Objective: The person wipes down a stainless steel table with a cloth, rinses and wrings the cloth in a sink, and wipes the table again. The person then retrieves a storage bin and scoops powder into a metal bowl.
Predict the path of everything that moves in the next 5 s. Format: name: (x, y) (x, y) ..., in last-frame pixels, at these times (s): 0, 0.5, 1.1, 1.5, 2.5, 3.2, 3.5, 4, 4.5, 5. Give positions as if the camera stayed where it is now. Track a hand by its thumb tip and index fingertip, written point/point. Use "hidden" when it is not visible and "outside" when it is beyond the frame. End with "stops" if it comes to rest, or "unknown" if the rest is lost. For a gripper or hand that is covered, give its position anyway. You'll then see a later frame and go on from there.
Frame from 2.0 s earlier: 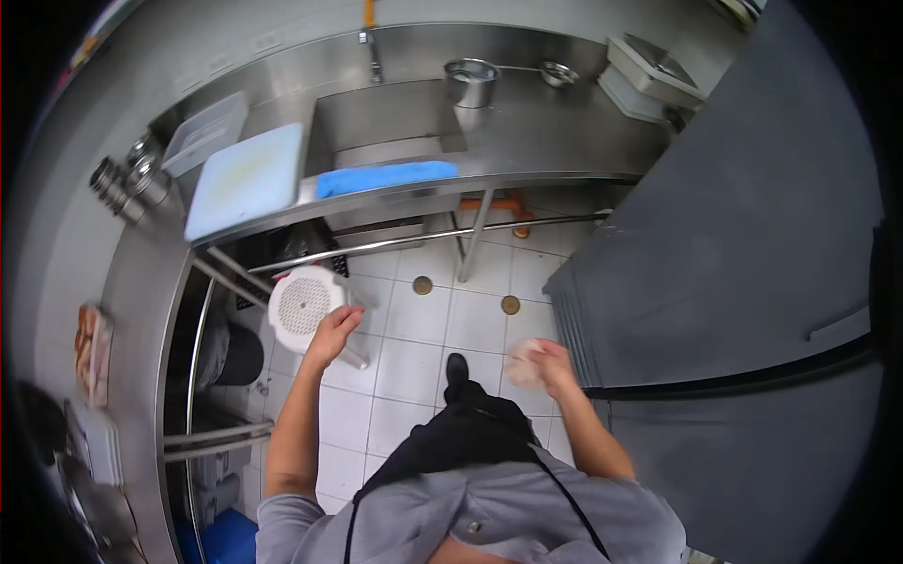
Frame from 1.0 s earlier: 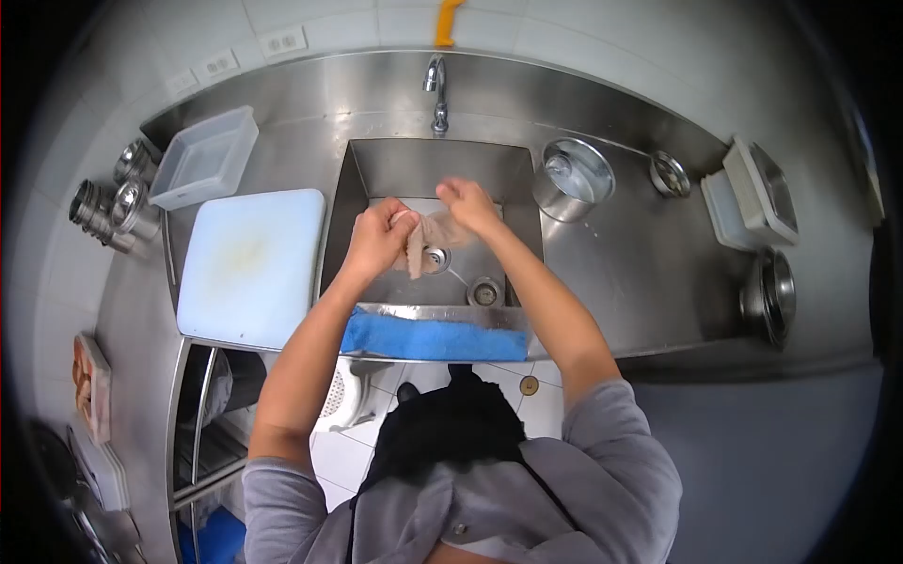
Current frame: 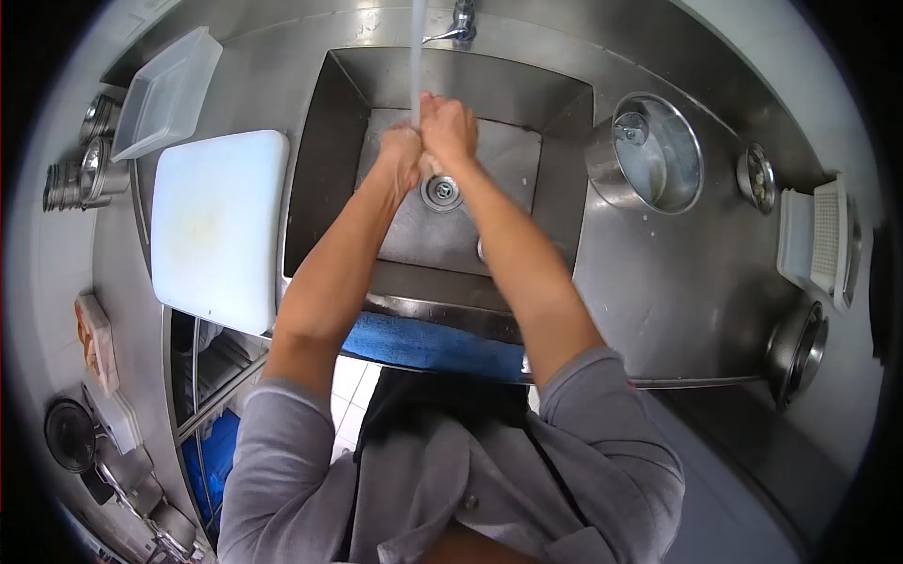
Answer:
pale pink cloth: (427, 158) (419, 145) (407, 153) (432, 191) (429, 144) (427, 184) (414, 139) (435, 151) (419, 164) (411, 154)
left hand: (426, 125)/(435, 123) (390, 126)/(393, 125) (384, 121)/(388, 124) (409, 128)/(423, 134) (412, 130)/(408, 126) (411, 139)/(410, 142) (384, 117)/(389, 122) (415, 137)/(416, 127) (393, 117)/(392, 119) (384, 131)/(386, 135)
right hand: (409, 107)/(430, 109) (425, 124)/(423, 117) (426, 156)/(436, 162) (401, 134)/(413, 136) (416, 120)/(421, 122) (412, 141)/(427, 151) (393, 133)/(399, 137) (408, 124)/(417, 135) (415, 125)/(424, 136) (432, 123)/(446, 141)

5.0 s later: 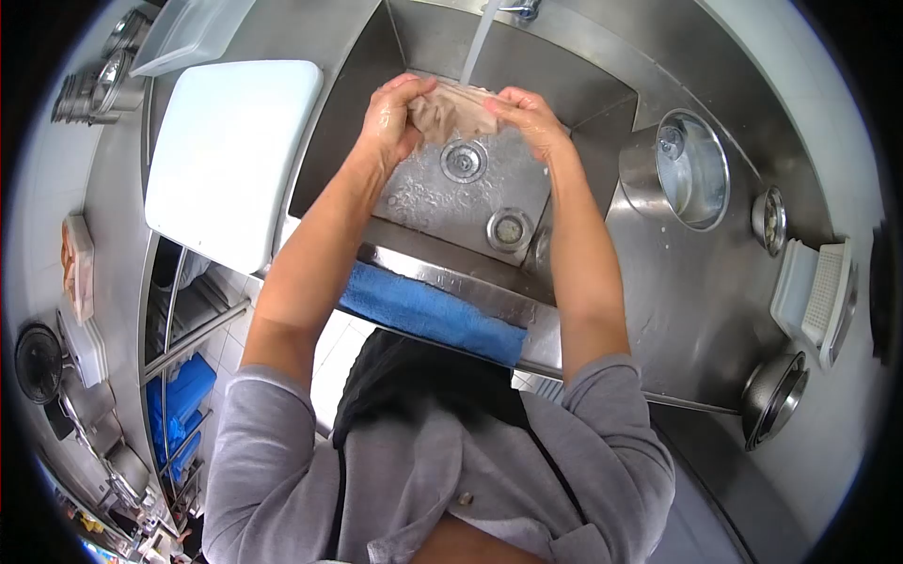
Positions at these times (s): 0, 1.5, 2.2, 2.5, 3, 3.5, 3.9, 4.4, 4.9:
pale pink cloth: (453, 113) (461, 89) (442, 109) (444, 116) (492, 112) (473, 132) (478, 125) (501, 154) hidden
chrome faucet lever: (516, 8) outside (525, 12) stops
left hand: (432, 83)/(432, 88) (462, 100)/(460, 92) (431, 94)/(457, 75) (439, 143)/(445, 113) (475, 108)/(485, 104) (457, 94)/(471, 91) (467, 95)/(471, 78) (529, 200)/(543, 207) (532, 181)/(530, 172)
right hand: (482, 87)/(490, 109) (489, 20)/(507, 9) (461, 129)/(466, 120) (430, 100)/(443, 106) (488, 86)/(482, 95) (477, 115)/(468, 120) (520, 92)/(486, 113) (421, 131)/(453, 152) (443, 99)/(451, 107)

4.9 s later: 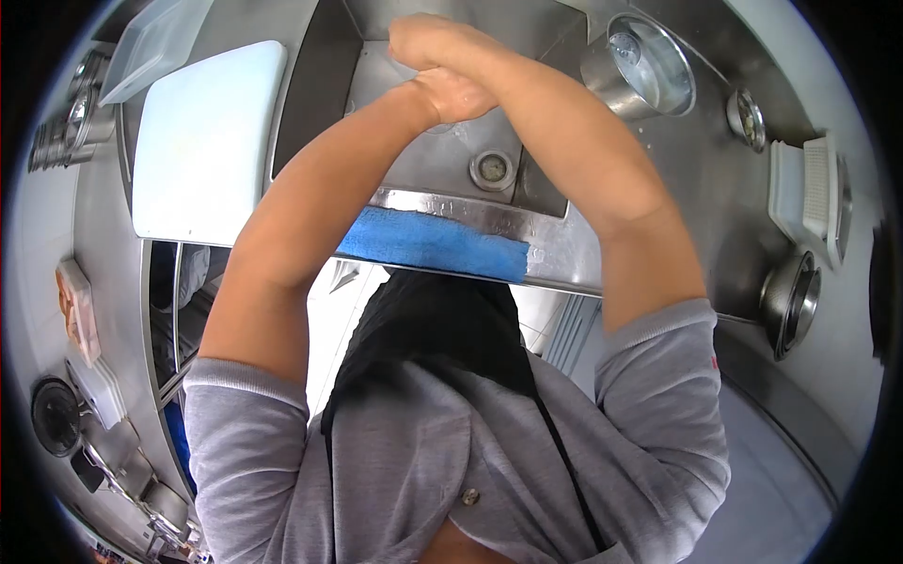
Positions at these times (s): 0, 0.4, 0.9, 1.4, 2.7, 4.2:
pale pink cloth: hidden hidden hidden (450, 87) (388, 541) outside
left hand: (499, 91)/(495, 87) (501, 100)/(488, 96) (481, 106)/(482, 96) (394, 165)/(377, 109) (397, 551)/(391, 545) outside
right hand: (402, 43)/(410, 50) (397, 35)/(397, 38) (337, 16)/(364, 3) (461, 23)/(453, 44) (374, 541)/(376, 535) outside

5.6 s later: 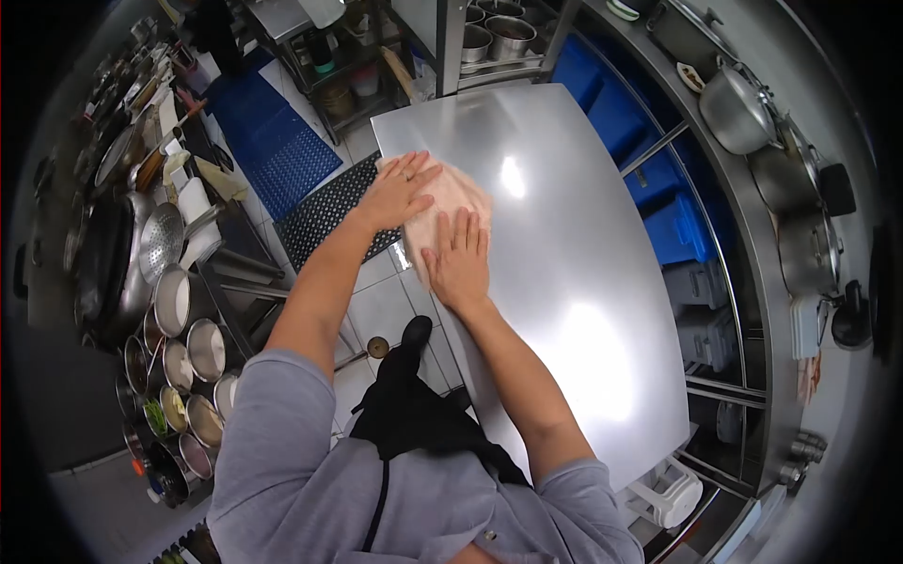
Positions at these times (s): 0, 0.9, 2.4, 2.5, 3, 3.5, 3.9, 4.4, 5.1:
pale pink cloth: (442, 209) (521, 116) (626, 451) (627, 432) (555, 399) (543, 503) (550, 501) (586, 484) (553, 428)
left hand: (430, 199)/(437, 167) (533, 110)/(535, 91) (601, 459)/(623, 447) (571, 460)/(592, 452) (425, 443)/(435, 434) (431, 396)/(431, 368) (462, 259)/(419, 234) (479, 257)/(442, 229) (369, 443)/(360, 433)
right hand: (426, 251)/(447, 215) (536, 99)/(542, 86) (625, 433)/(649, 441) (629, 406)/(662, 413) (571, 381)/(591, 368) (543, 498)/(575, 499) (545, 509)/(567, 504) (576, 493)/(597, 486) (520, 439)/(544, 410)

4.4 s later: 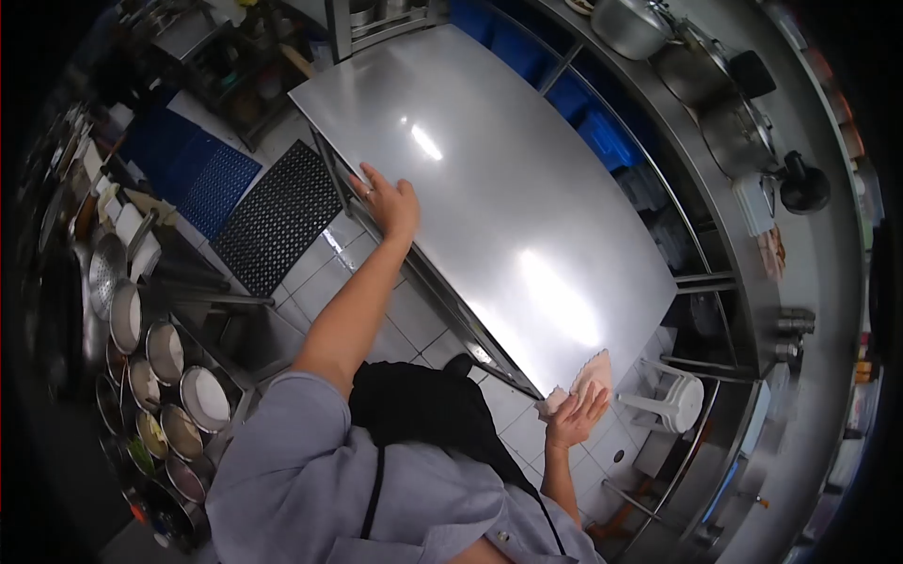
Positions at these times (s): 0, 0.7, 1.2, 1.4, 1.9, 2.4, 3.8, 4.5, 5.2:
pale pink cloth: (581, 385) (525, 321) (416, 207) (409, 208) (262, 277) hidden (322, 244) (368, 64) (361, 62)
left hand: (400, 183)/(360, 167) (351, 418)/(340, 412) (308, 432)/(312, 426) (250, 446)/(255, 433) (214, 494)/(202, 478) (213, 495)/(200, 477) (310, 430)/(309, 427) (349, 412)/(348, 410) (336, 422)/(336, 421)
right hand: (574, 397)/(593, 384) (494, 352)/(508, 311) (379, 207)/(379, 166) (371, 199)/(374, 166) (236, 257)/(238, 257) (174, 330)/(178, 345) (305, 229)/(307, 233) (334, 55)/(359, 35) (359, 389)/(361, 385)

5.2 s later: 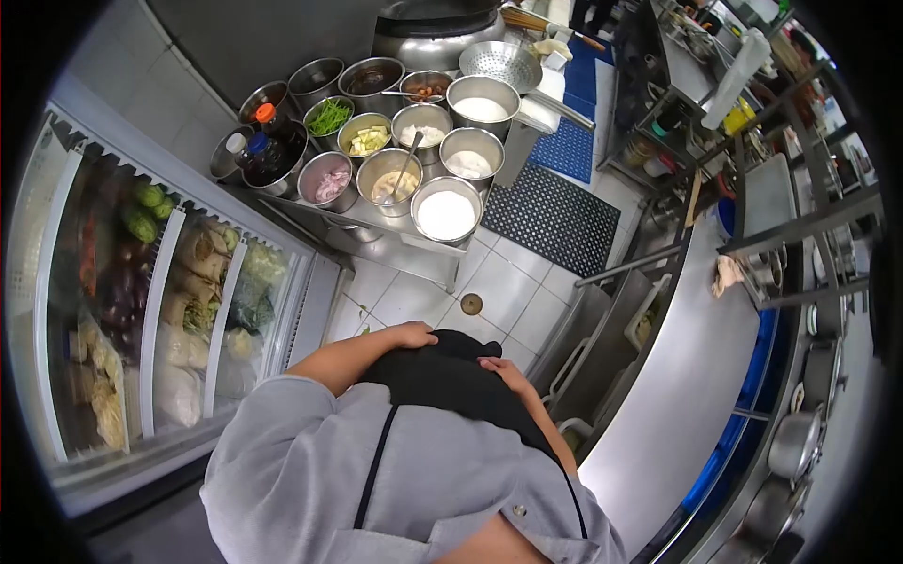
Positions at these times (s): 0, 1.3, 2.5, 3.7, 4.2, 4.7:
left hand: (437, 345)/(429, 341) (364, 225)/(361, 219) (405, 151)/(407, 148) (477, 210)/(510, 199) outside outside
right hand: (480, 363)/(475, 359) (516, 286)/(517, 288) (464, 186)/(465, 183) (443, 464)/(441, 463) (402, 495)/(401, 492) outside

